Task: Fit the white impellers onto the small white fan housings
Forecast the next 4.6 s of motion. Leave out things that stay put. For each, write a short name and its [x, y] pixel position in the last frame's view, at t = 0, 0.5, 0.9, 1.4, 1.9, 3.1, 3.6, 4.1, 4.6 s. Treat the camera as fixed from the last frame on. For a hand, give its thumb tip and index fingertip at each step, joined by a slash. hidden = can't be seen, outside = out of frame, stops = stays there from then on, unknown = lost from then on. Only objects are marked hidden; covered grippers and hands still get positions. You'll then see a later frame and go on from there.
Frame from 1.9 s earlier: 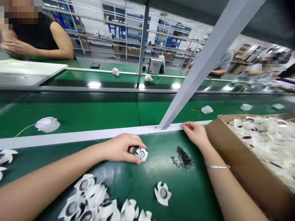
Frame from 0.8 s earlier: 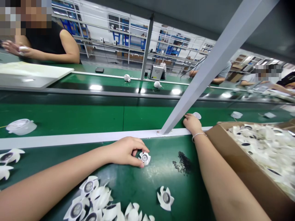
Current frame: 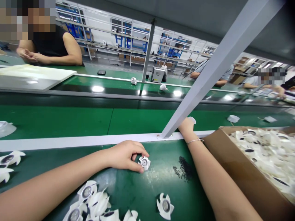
white fan housing with wire: [192, 121] [171, 133] [138, 153] [139, 149] [136, 160] [100, 124] stops
white fan impeller: [165, 206] [165, 206] [165, 206] [165, 206] [165, 206] [160, 196] [144, 158] [147, 163] [145, 164]
left hand: [143, 176]/[149, 158] [142, 176]/[149, 157] [142, 176]/[149, 158] [143, 177]/[150, 156] [144, 157]/[148, 144] outside/[166, 202] [143, 165]/[145, 159] [142, 174]/[149, 160] [142, 172]/[150, 156]

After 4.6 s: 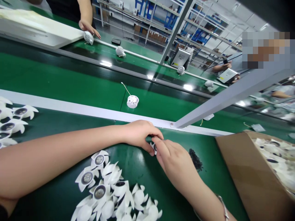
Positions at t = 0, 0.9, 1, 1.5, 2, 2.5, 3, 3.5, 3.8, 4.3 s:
white fan housing with wire: [208, 117] [208, 117] [208, 117] [208, 117] [185, 109] [181, 110] [213, 122] [185, 145] [189, 145] [165, 146]
left hand: [153, 155]/[163, 142] [154, 156]/[163, 141] [154, 157]/[163, 141] [154, 157]/[163, 142] [154, 157]/[163, 142] [154, 156]/[163, 142] [154, 157]/[163, 142] [154, 156]/[163, 142] [154, 156]/[163, 142] [155, 158]/[169, 128]
right hand: [160, 148]/[153, 142] [191, 124]/[189, 123] [190, 122]/[187, 123] [188, 121]/[188, 121] [188, 120]/[188, 119] [190, 122]/[189, 123] [231, 112]/[227, 113] [172, 140]/[173, 140] [183, 147]/[183, 141] [167, 154]/[168, 151]

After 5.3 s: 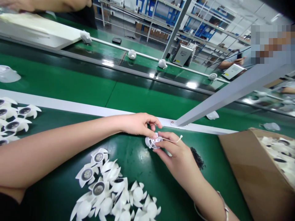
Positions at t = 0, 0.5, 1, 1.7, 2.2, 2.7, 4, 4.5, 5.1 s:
white fan housing with wire: [153, 141] [155, 145] outside stops
white fan impeller: [138, 194] [138, 194] [142, 188] [157, 136] [156, 137] [155, 136] hidden hidden hidden
white fan housing with wire: [212, 115] [212, 115] [212, 115] [212, 115] [212, 115] [212, 115] [158, 136] [163, 110] [163, 110]
white fan impeller: [152, 209] [152, 209] [152, 209] [152, 209] [152, 209] [152, 209] [152, 209] [154, 204] [163, 162]
left hand: [157, 140]/[161, 130] [159, 142]/[152, 136] [140, 199]/[150, 193] [154, 148]/[157, 143] [155, 143]/[160, 133] [154, 142]/[159, 132] [160, 133]/[157, 126] outside [161, 164]/[163, 160]
right hand: [158, 149]/[154, 147] [156, 152]/[156, 151] [194, 152]/[193, 157] [183, 147]/[184, 152] [159, 138]/[158, 140] [162, 145]/[158, 144] [160, 144]/[157, 136] [186, 140]/[181, 130] [190, 151]/[180, 143]

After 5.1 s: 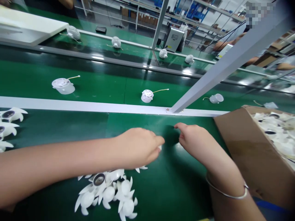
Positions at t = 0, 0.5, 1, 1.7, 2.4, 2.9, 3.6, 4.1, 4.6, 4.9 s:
white fan impeller: [159, 147] [152, 128] [148, 141] [146, 142] [149, 135] [148, 135] hidden hidden hidden hidden
white fan housing with wire: [216, 98] [216, 98] [216, 98] [194, 96] [182, 94] [193, 105] [147, 133] [153, 116] [75, 81] [75, 81]
white fan impeller: hidden [137, 149] [137, 149] [137, 149] [137, 149] [137, 149] [137, 149] [137, 149] [142, 143] [146, 141]
left hand: [158, 149]/[160, 146] [155, 134]/[157, 128] [152, 129]/[153, 126] [145, 142]/[150, 138] [146, 138]/[152, 133] [141, 143]/[156, 126] [148, 135]/[153, 124] [134, 154]/[147, 139] [134, 145]/[150, 148] [151, 139]/[148, 140]
right hand: [186, 135]/[176, 128] [176, 132]/[172, 124] [156, 134]/[155, 124] [152, 142]/[144, 135] [185, 100]/[185, 91] [205, 111]/[223, 90] [154, 139]/[150, 138] [170, 127]/[166, 118] [187, 139]/[186, 146] [188, 140]/[190, 146]

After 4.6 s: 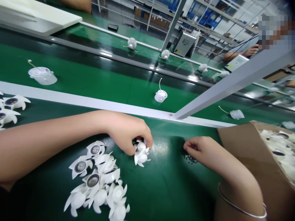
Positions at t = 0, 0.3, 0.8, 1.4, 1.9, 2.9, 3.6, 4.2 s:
white fan impeller: [142, 147] [146, 147] [148, 142] [147, 141] [149, 141] [150, 135] hidden hidden
white fan impeller: [142, 158] [142, 158] [142, 158] [142, 158] [142, 158] [142, 158] [142, 158] [158, 145]
white fan housing with wire: [237, 114] [237, 114] [237, 114] [237, 114] [237, 114] [161, 133] [158, 136] [119, 64]
left hand: [133, 149]/[149, 154] [152, 144]/[148, 145] [145, 150]/[151, 140] [145, 149]/[152, 140] [146, 148]/[155, 139] [159, 118]/[160, 117] [157, 143]/[155, 135] [153, 148]/[164, 148]
right hand: [188, 148]/[186, 155] [189, 149]/[190, 156] [158, 143]/[157, 146] [153, 150]/[150, 151] [209, 119]/[212, 116] [167, 142]/[172, 138] [164, 139]/[158, 135] [187, 146]/[178, 134]

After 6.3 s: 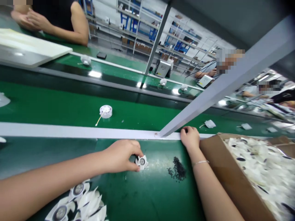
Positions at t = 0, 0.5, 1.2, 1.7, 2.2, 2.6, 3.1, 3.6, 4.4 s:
white fan impeller: [142, 162] [141, 155] [140, 159] [139, 159] [139, 158] [135, 153] hidden hidden hidden
white fan housing with wire: [210, 124] [210, 124] [196, 122] [159, 159] [150, 144] [146, 157] [142, 151] [145, 150] [141, 155]
left hand: [140, 172]/[144, 160] [135, 167]/[138, 161] [137, 169]/[140, 162] [138, 169]/[142, 158] [136, 168]/[142, 157] [135, 170]/[140, 148] [142, 147]/[143, 144] [141, 149]/[140, 149] [139, 149]/[135, 149]
right hand: [183, 129]/[183, 129] [191, 121]/[195, 123] [196, 120]/[197, 120] [182, 152]/[181, 151] [153, 155]/[153, 146] [149, 166]/[149, 160] [148, 161]/[146, 154] [151, 160]/[150, 156] [148, 167]/[143, 160]

